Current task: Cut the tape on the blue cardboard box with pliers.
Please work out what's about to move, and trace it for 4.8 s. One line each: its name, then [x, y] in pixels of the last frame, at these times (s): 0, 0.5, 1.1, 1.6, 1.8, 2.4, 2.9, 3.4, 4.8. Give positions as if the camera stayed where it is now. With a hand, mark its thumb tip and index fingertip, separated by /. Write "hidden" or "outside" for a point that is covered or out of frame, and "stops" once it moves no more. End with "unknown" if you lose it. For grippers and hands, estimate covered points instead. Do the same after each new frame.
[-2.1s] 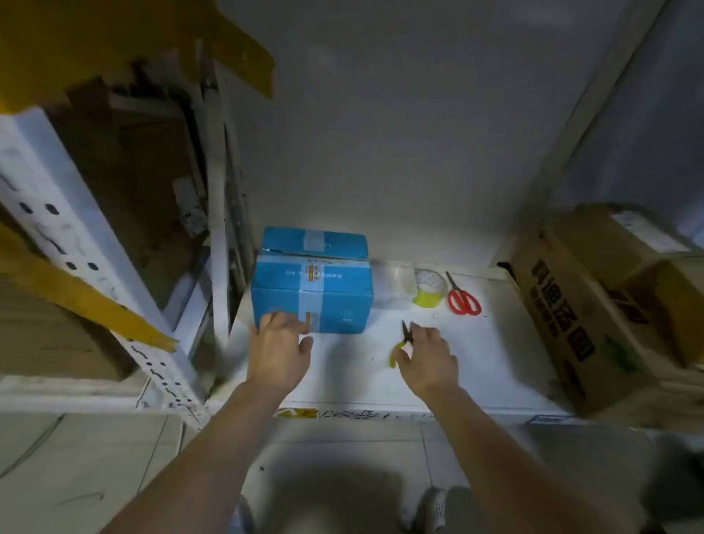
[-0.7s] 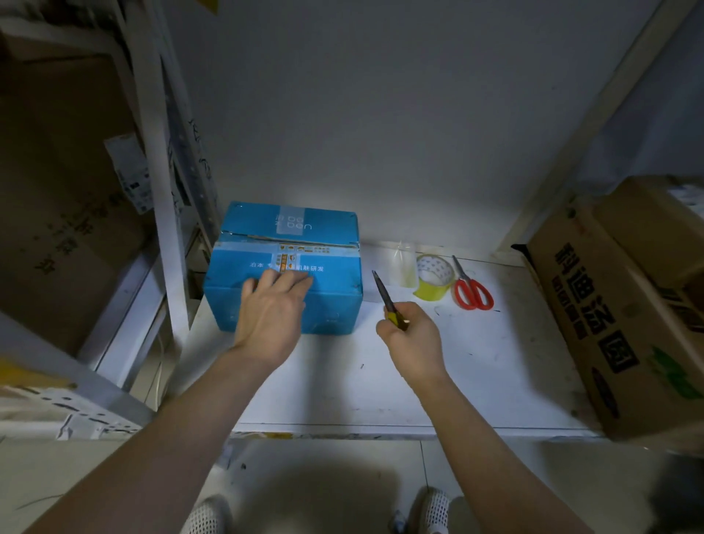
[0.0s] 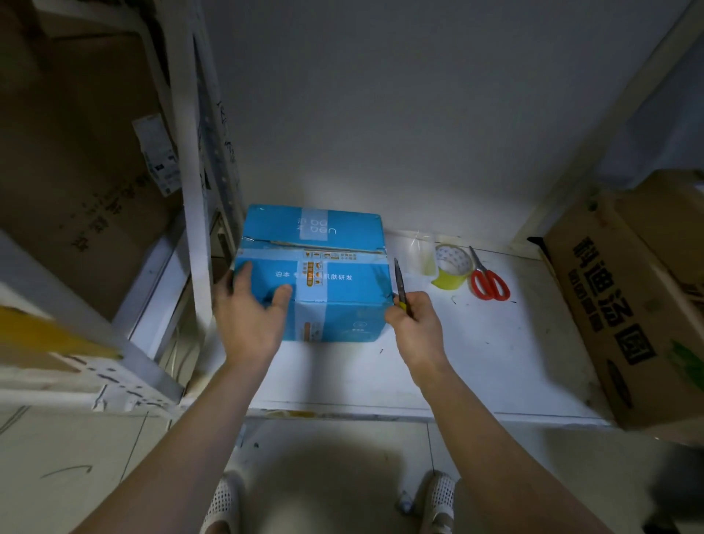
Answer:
blue cardboard box: [315, 271] [320, 314] [316, 314] [316, 313] [316, 315] [317, 311] [320, 297] [317, 297] [323, 320]
yellow-handled pliers: [403, 295] [426, 354] [423, 364] [423, 362] [422, 363] [449, 300] [433, 256] [430, 253] [442, 350]
small metal nail: hidden hidden [396, 339] [397, 337] [397, 338] [426, 278] [416, 246] hidden hidden
left hand: [284, 282]/[245, 259] [297, 336]/[282, 304] [361, 363]/[375, 342] [364, 364]/[375, 343] [363, 366]/[377, 342] [385, 343]/[386, 337] [401, 314]/[396, 321] [419, 310]/[373, 258] [369, 370]/[396, 327]
right hand: [389, 306]/[391, 302] [417, 368]/[421, 341] [421, 371]/[419, 337] [421, 371]/[418, 337] [422, 374]/[419, 341] [444, 314]/[442, 293] [430, 265]/[427, 255] [427, 262]/[427, 249] [442, 368]/[440, 332]

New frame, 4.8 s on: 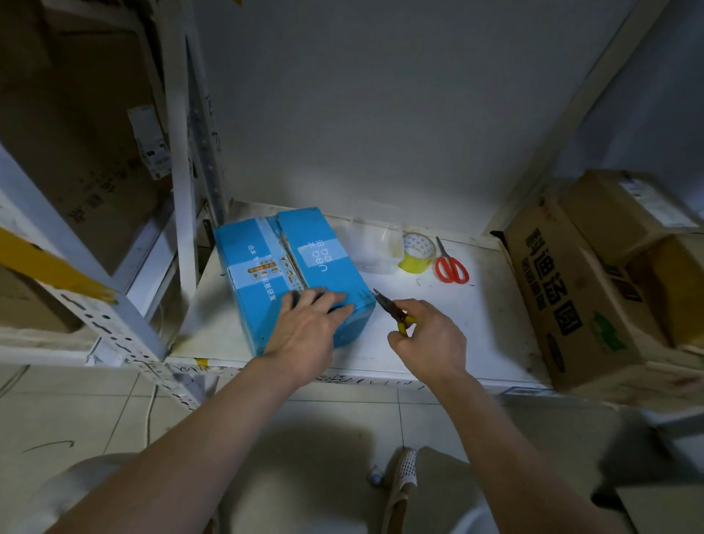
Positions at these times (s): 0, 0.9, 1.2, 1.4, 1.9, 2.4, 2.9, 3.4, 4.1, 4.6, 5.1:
blue cardboard box: [290, 277] [290, 276] [294, 275] [293, 273] [293, 270] [298, 289] [298, 290] [298, 290] [297, 291] [297, 285] [294, 282]
yellow-handled pliers: [395, 312] [385, 316] [397, 272] [404, 271] [392, 243] [350, 232] [332, 221] [331, 222] [388, 233] [391, 257] [378, 277]
small metal nail: [367, 305] [365, 299] [376, 255] [383, 255] hidden hidden hidden hidden hidden hidden hidden
left hand: [332, 327]/[357, 292] [333, 311]/[360, 286] [339, 308]/[363, 289] [346, 306]/[362, 291] [348, 275]/[349, 287] [307, 232]/[287, 203] [308, 230]/[301, 207] [309, 230]/[304, 206] [307, 229]/[302, 205] [248, 239]/[231, 238] [247, 254]/[218, 226]
right hand: [394, 326]/[394, 297] [386, 327]/[384, 301] [399, 288]/[396, 260] [402, 284]/[402, 261] [389, 249]/[392, 239] [344, 241]/[348, 218] [329, 224]/[328, 206] [328, 226]/[324, 213] [385, 239]/[385, 237] [385, 269]/[385, 273] [375, 282]/[373, 290]

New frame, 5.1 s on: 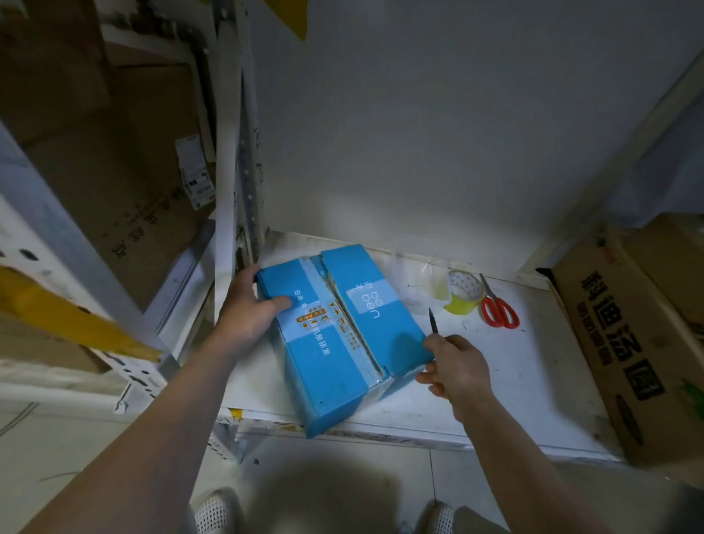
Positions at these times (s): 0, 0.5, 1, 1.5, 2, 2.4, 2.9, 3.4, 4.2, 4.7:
yellow-handled pliers: [435, 329] [433, 302] [382, 324] [306, 390] [302, 388] [350, 351] [451, 290] [448, 284] [443, 300] [445, 353]
small metal nail: hidden hidden hidden [275, 373] [272, 369] [320, 325] [429, 273] [433, 277] hidden hidden
left hand: [291, 297]/[261, 264] [267, 340]/[251, 350] [286, 378]/[263, 342] [272, 384]/[264, 341] [272, 383]/[267, 342] [279, 383]/[266, 343] [346, 357]/[338, 341] [345, 351]/[344, 344] [343, 352]/[345, 347] [264, 406]/[265, 379]
right hand: [431, 335]/[428, 343] [425, 312]/[424, 310] [370, 337]/[372, 314] [304, 413]/[305, 380] [295, 406]/[298, 366] [342, 368]/[345, 338] [445, 300]/[450, 291] [446, 294]/[459, 297] [439, 308]/[454, 310] [440, 358]/[429, 363]

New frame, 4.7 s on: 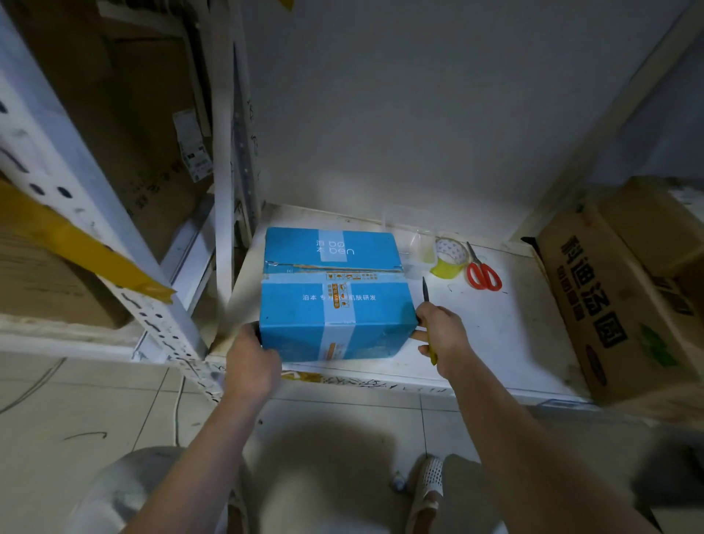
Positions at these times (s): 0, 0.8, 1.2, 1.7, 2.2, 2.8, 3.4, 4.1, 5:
blue cardboard box: [336, 293] [334, 295] [334, 281] [330, 299] [310, 305] [326, 306] [322, 308] [319, 296] [321, 296]
yellow-handled pliers: [427, 304] [449, 269] [441, 291] [437, 275] [436, 306] [430, 323] [429, 330] [417, 339] [417, 313]
left hand: [264, 351]/[265, 329] [249, 309]/[235, 285] [283, 314]/[254, 270] [259, 287]/[246, 256] [291, 243]/[265, 206] [343, 260]/[332, 227] [360, 364]/[381, 302] [354, 342]/[388, 314] [349, 341]/[383, 317]
right hand: [422, 308]/[413, 314] [433, 277]/[432, 279] [426, 284]/[422, 285] [421, 281]/[421, 285] [419, 307]/[409, 313] [419, 324]/[414, 320] [417, 331]/[407, 329] [415, 348]/[414, 316] [414, 323]/[415, 292]

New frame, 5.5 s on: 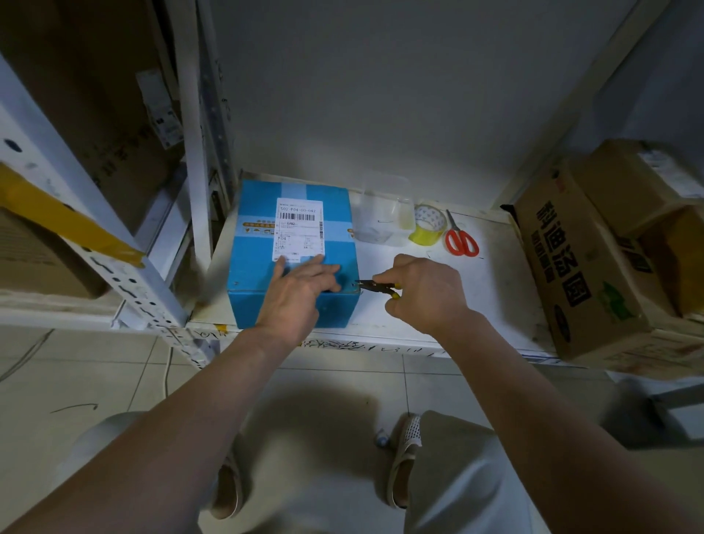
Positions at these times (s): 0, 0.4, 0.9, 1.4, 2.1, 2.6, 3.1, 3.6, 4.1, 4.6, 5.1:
yellow-handled pliers: [381, 287] [380, 285] [382, 293] [387, 299] [363, 299] [357, 294] [355, 300] [353, 305] [355, 305] [345, 289] [358, 274]
small metal nail: hidden hidden hidden hidden [337, 294] [330, 293] [330, 295] [327, 293] [328, 293] [330, 278] [333, 262]
left hand: [303, 298]/[340, 280] [305, 300]/[339, 282] [317, 294]/[338, 285] [320, 291]/[336, 277] [304, 296]/[312, 282] [308, 295]/[314, 284] [308, 296]/[314, 284] [308, 296]/[315, 284] [311, 292]/[313, 276] [311, 294]/[304, 282] [319, 294]/[308, 275]
right hand: [384, 290]/[369, 271] [386, 288]/[368, 269] [387, 296]/[370, 276] [393, 308]/[381, 284] [371, 315]/[360, 292] [358, 292]/[343, 272] [359, 302]/[347, 284] [358, 317]/[351, 297] [357, 324]/[352, 301] [342, 294]/[338, 272] [360, 280]/[355, 259]

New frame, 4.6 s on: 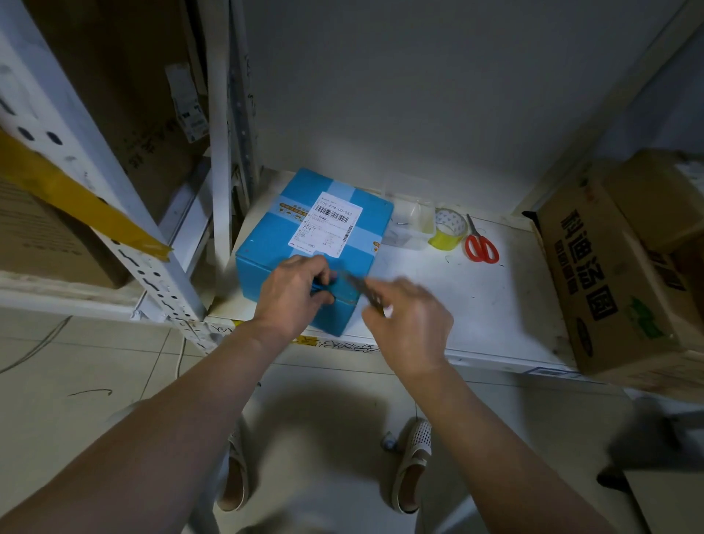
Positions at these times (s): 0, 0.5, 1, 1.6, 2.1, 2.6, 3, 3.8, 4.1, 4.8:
yellow-handled pliers: [367, 293] [380, 278] [439, 216] [422, 205] [401, 238] [414, 280] [409, 273] [404, 269] [408, 279] [405, 279]
small metal nail: [352, 280] [355, 264] [425, 207] hidden hidden hidden hidden hidden hidden hidden
left hand: [331, 295]/[326, 283] [340, 296]/[330, 276] [381, 257]/[369, 248] [386, 262]/[381, 212] [347, 275]/[379, 245] [368, 288]/[384, 250] [371, 288]/[386, 252] [375, 286]/[384, 254] [368, 288]/[384, 253] [370, 289]/[385, 254]
right hand: [364, 298]/[361, 275] [382, 284]/[377, 263] [442, 223]/[446, 208] [415, 212]/[414, 204] [396, 247]/[395, 238] [416, 277]/[415, 263] [409, 268]/[415, 260] [410, 269]/[416, 265] [409, 278]/[415, 268] [407, 277]/[412, 274]

